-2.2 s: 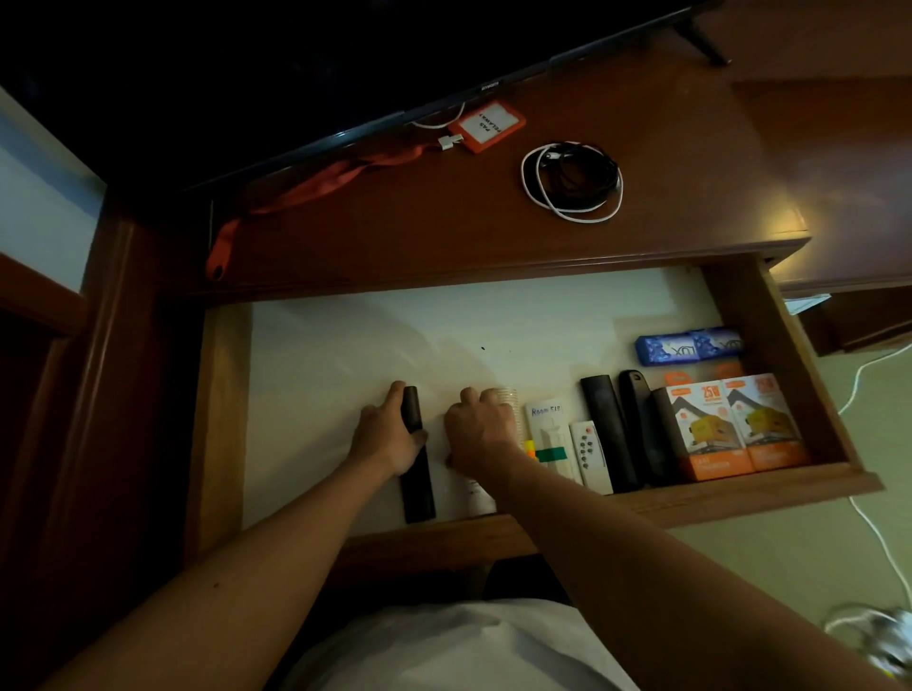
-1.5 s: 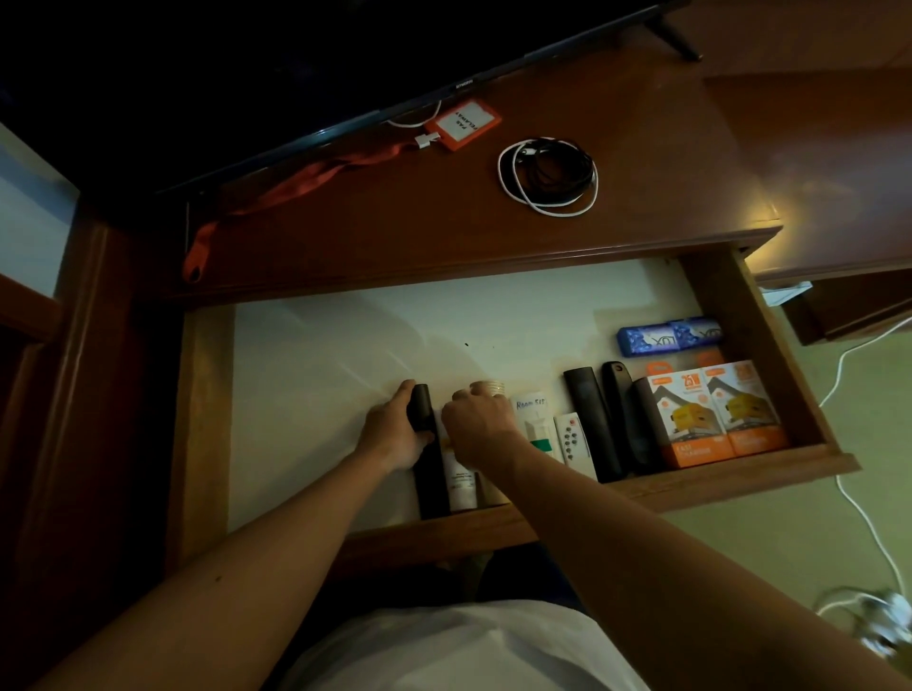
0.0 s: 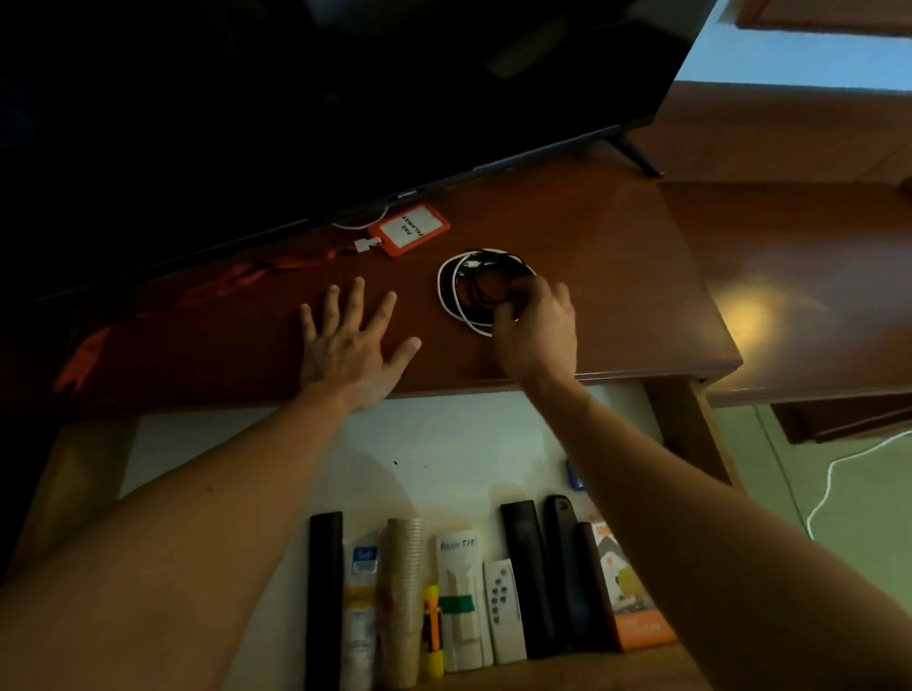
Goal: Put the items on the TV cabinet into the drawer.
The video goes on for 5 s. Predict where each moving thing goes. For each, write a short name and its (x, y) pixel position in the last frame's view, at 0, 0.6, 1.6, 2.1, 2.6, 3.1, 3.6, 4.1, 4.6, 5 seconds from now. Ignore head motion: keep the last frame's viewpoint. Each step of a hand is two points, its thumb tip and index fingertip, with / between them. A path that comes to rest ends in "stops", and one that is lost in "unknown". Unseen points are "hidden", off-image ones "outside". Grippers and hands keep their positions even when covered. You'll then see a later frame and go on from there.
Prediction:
coiled black and white cables: (484, 291) (478, 294) (469, 301) (478, 311) (477, 376) (475, 467) (455, 459) (458, 459) (455, 471) (456, 471)
right hand: (512, 301)/(517, 290) (509, 281)/(529, 270) (509, 285)/(515, 265) (514, 296)/(515, 278) (523, 356)/(514, 348) (513, 447)/(503, 435) (458, 436)/(474, 404) (416, 483)/(444, 422) (412, 496)/(430, 431) (411, 498)/(429, 432)

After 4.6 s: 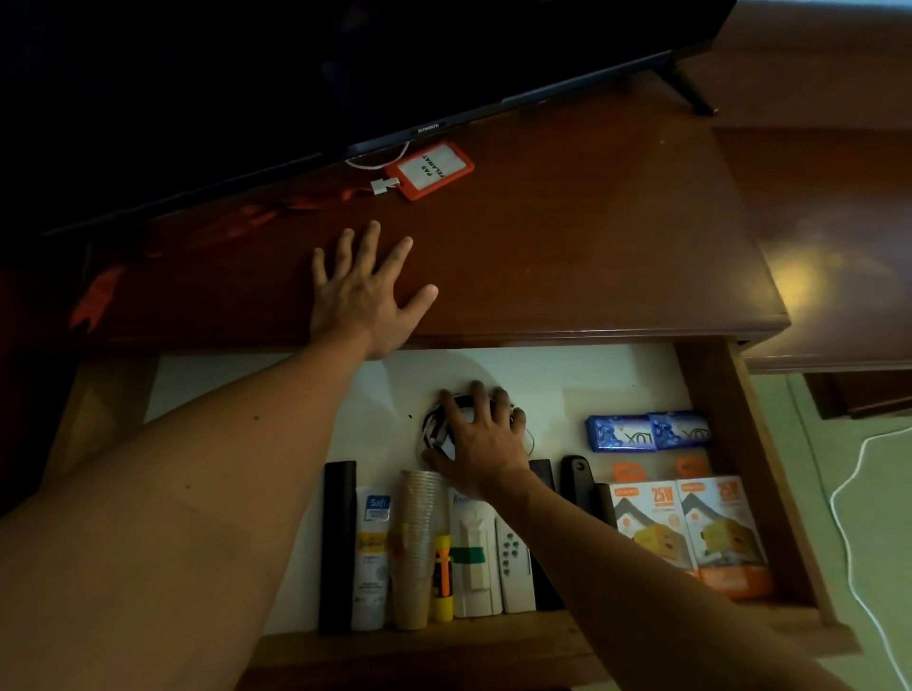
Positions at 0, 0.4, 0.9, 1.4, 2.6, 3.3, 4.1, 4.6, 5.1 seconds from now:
red ID badge with lanyard: (430, 168) (430, 168) (430, 168) (430, 168) (452, 241) (502, 249) (551, 246) (561, 291) (577, 302)
left hand: (431, 285)/(406, 234) (431, 286)/(405, 235) (426, 287)/(402, 237) (382, 276)/(353, 227) (384, 280)/(356, 231) (452, 235)/(412, 226) (569, 307)/(556, 329) (511, 291)/(531, 298) (608, 364)/(600, 391)
right hand: (426, 450)/(445, 386) (425, 451)/(445, 387) (460, 419)/(462, 380) (422, 251)/(424, 222) (443, 257)/(471, 218) (534, 269)/(511, 258) (594, 236)/(577, 193) (614, 294)/(570, 277) (608, 285)/(622, 277)

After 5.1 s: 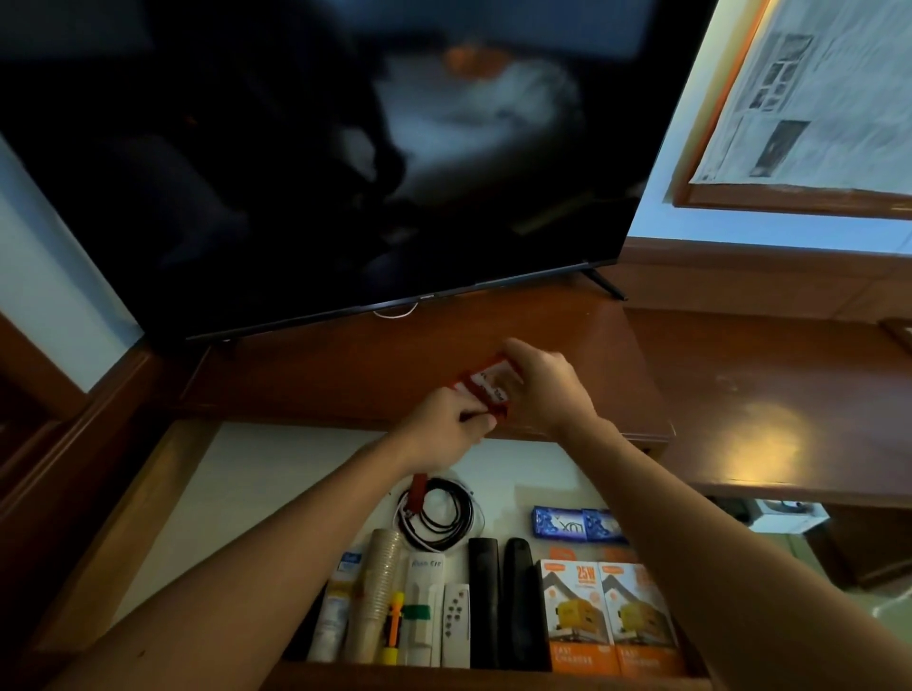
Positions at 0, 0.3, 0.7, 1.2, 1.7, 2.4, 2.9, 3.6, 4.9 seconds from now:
red ID badge with lanyard: (487, 388) (475, 442) (472, 407) (487, 395) (488, 444) (483, 447) (486, 456) (404, 485) (356, 497)
left hand: (492, 415)/(491, 434) (478, 402)/(482, 402) (455, 403)/(463, 398) (486, 433)/(496, 435) (483, 429)/(481, 431) (469, 444)/(475, 431) (469, 476)/(476, 452) (347, 411)/(338, 373) (335, 390)/(328, 359)
right hand: (495, 373)/(499, 367) (489, 417)/(481, 406) (490, 391)/(473, 391) (504, 377)/(510, 375) (491, 419)/(494, 419) (493, 412)/(473, 462) (482, 444)/(482, 442) (412, 470)/(414, 464) (364, 485)/(364, 477)

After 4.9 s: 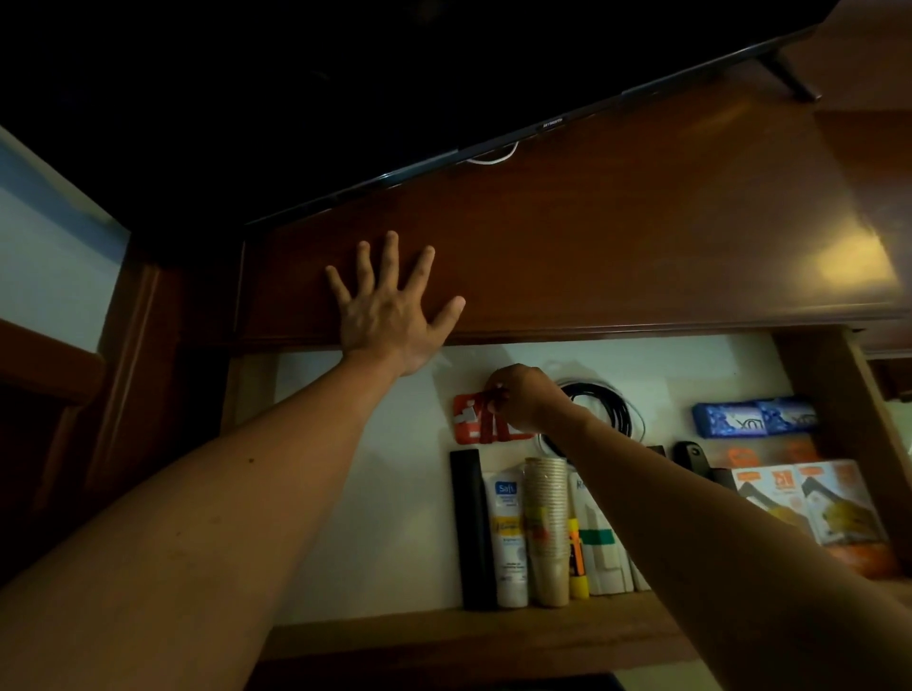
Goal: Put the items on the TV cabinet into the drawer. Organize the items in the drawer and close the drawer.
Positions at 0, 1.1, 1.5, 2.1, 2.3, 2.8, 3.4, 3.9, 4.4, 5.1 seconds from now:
red ID badge with lanyard: (489, 417) (485, 425) (488, 426) (501, 436) (501, 436) (501, 436) (501, 436) (501, 436) (501, 436) hidden
wooden drawer with white bottom: (549, 470) (549, 470) (549, 470) (549, 470) (549, 470) (549, 470) (547, 464) (546, 463) (536, 387) (525, 350)
left hand: (458, 295)/(424, 244) (457, 297)/(424, 245) (459, 302)/(426, 249) (499, 445)/(480, 393) (553, 569)/(530, 504) outside/(523, 603) (528, 665)/(498, 587) (522, 668)/(493, 587) (518, 544)/(491, 474) (512, 395)/(476, 313)
right hand: (496, 403)/(487, 390) (484, 426)/(493, 389) (491, 413)/(498, 385) (635, 460)/(626, 420) (692, 527)/(675, 491) (749, 686)/(732, 589) (740, 665)/(745, 587) (743, 663)/(741, 581) (693, 538)/(705, 468) (653, 395)/(693, 301)

